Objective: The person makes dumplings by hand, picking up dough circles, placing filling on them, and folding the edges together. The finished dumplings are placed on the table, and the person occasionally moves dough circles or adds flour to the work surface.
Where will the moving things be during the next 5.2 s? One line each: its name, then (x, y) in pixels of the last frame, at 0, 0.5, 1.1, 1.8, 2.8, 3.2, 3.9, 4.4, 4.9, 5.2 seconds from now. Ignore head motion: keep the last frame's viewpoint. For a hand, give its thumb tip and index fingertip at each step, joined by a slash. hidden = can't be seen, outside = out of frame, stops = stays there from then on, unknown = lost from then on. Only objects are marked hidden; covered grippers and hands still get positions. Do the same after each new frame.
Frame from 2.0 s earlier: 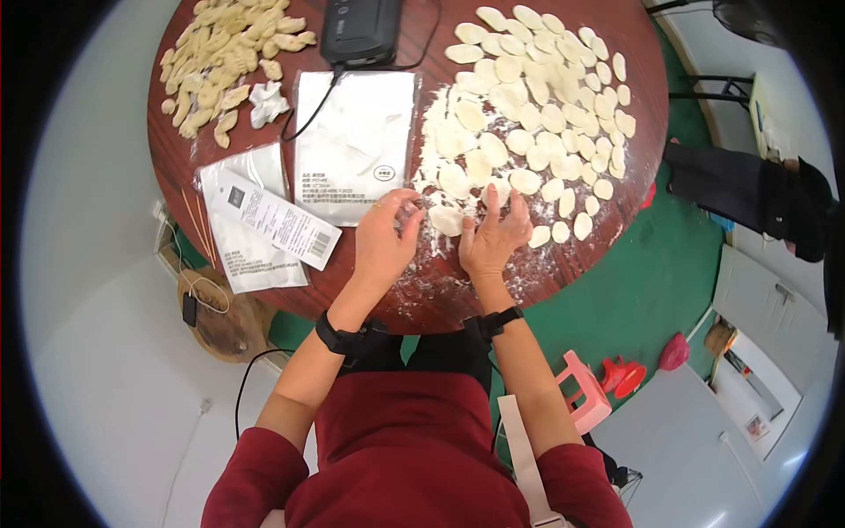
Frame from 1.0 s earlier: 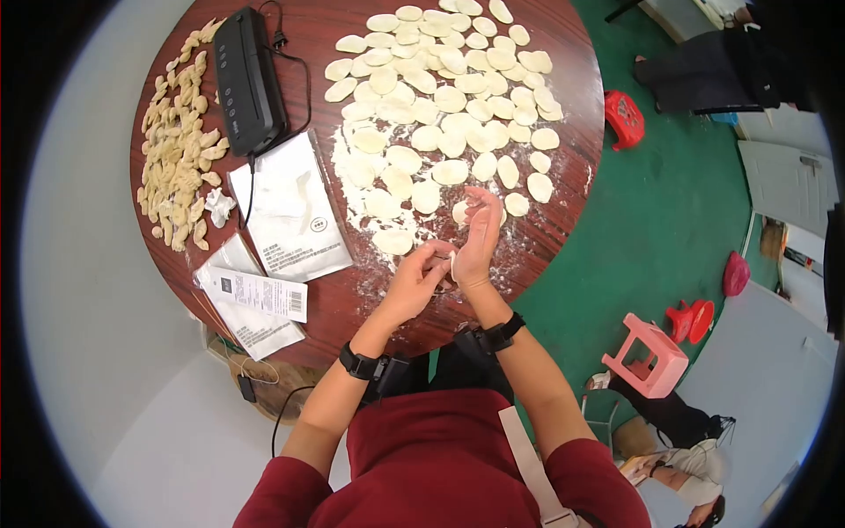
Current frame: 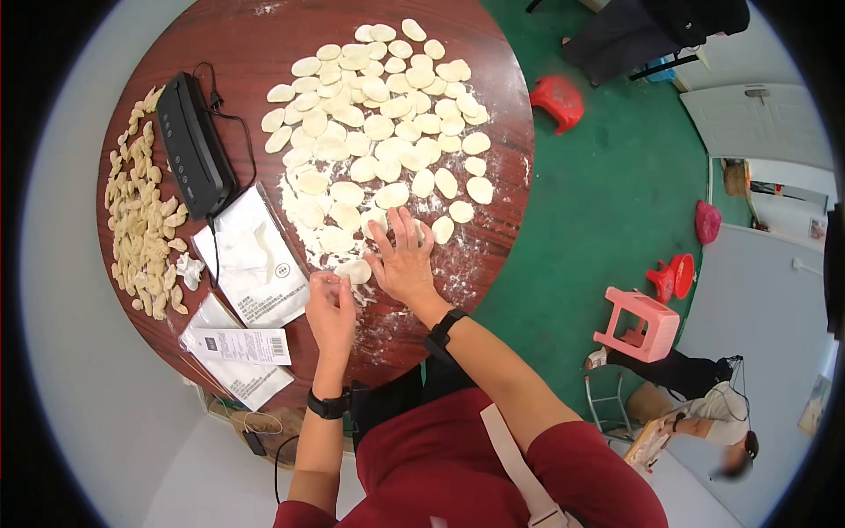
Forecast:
small dough circle: hidden hidden (409, 288) hidden (392, 274) (418, 235) (411, 232) stops
left hand: (346, 281)/(337, 282) (334, 271)/(327, 272) (379, 297)/(375, 288) (331, 346)/(327, 343) (315, 364)/(314, 362) (333, 345)/(330, 342) (354, 292)/(348, 291) (354, 297)/(351, 295) (318, 331)/(317, 327) (322, 331)/(320, 329)
right hand: (366, 256)/(373, 223) (355, 268)/(358, 224) (393, 217)/(394, 204) (405, 259)/(399, 255) (395, 281)/(395, 270) (410, 270)/(409, 257) (349, 294)/(336, 261) (353, 270)/(352, 236) (421, 247)/(422, 240) (485, 198)/(483, 194)

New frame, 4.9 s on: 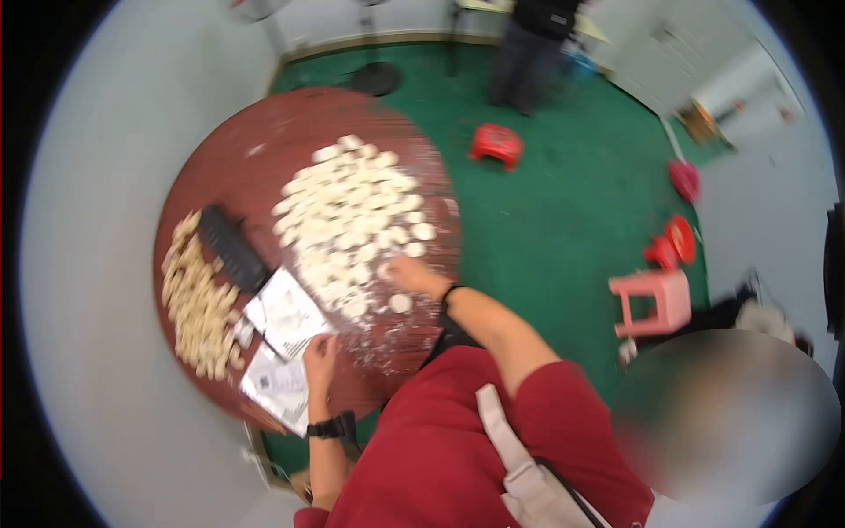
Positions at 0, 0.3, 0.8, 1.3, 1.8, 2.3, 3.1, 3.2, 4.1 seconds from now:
large oval dough circle: (354, 308) (354, 308) (354, 308) (353, 308) (350, 306) (313, 278) (332, 262) stops
left hand: (332, 339)/(333, 339) (337, 345)/(337, 346) (355, 327)/(341, 331) (362, 317)/(350, 321) (357, 310)/(342, 317) (324, 279)/(309, 282) (333, 263)/(326, 266) (331, 262)/(325, 264) (326, 267)/(320, 270)
right hand: (388, 276)/(390, 273) (425, 234)/(423, 233) (411, 189)/(411, 187) (395, 187)/(396, 174) (386, 201)/(383, 195) (382, 219)/(384, 216) (394, 182)/(392, 173) (404, 186)/(398, 173) (347, 213)/(345, 208)

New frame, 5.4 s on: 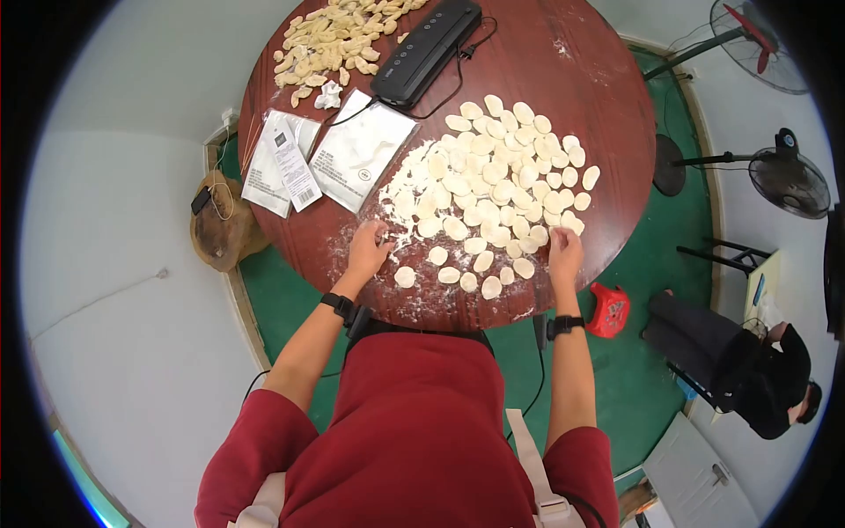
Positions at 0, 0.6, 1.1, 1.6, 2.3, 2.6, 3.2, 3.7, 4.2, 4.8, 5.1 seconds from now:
left hand: (389, 244)/(384, 229) (386, 244)/(381, 234) (405, 211)/(398, 193) (406, 212)/(400, 199) (415, 211)/(410, 207) (408, 218)/(400, 215) (398, 228)/(393, 225) (452, 203)/(452, 195) (431, 210)/(430, 203) (418, 225)/(420, 220) (385, 257)/(380, 247)
right hand: (554, 233)/(557, 231) (422, 179)/(419, 163) (467, 191)/(465, 188) (549, 182)/(544, 177) (493, 199)/(490, 192) (422, 185)/(426, 170) (419, 185)/(416, 181) (520, 131)/(515, 130) (539, 143)/(535, 139) (415, 170)/(409, 151) (416, 205)/(413, 199)

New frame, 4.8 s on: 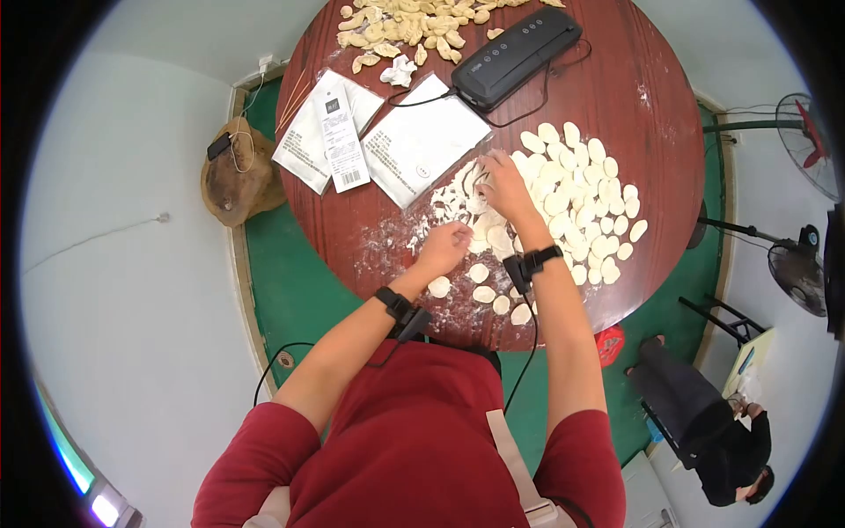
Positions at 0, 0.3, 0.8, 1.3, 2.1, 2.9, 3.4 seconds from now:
small round dough circle: (440, 286) (440, 286) (450, 287) (484, 237) hidden hidden hidden
oval dough circle: hidden hidden hidden hidden (548, 304) (535, 310) (524, 313)
left hand: (469, 239)/(471, 234) (425, 264)/(422, 252) (450, 286)/(445, 276) (484, 248)/(477, 229) (478, 211)/(473, 201) (479, 296)/(486, 279) (481, 306)/(490, 304)
right hand: (481, 182)/(481, 160) (471, 217)/(470, 211) (527, 227)/(521, 224) (554, 279)/(556, 275) (537, 310)/(559, 302) (530, 313)/(540, 308) (516, 325)/(521, 318)

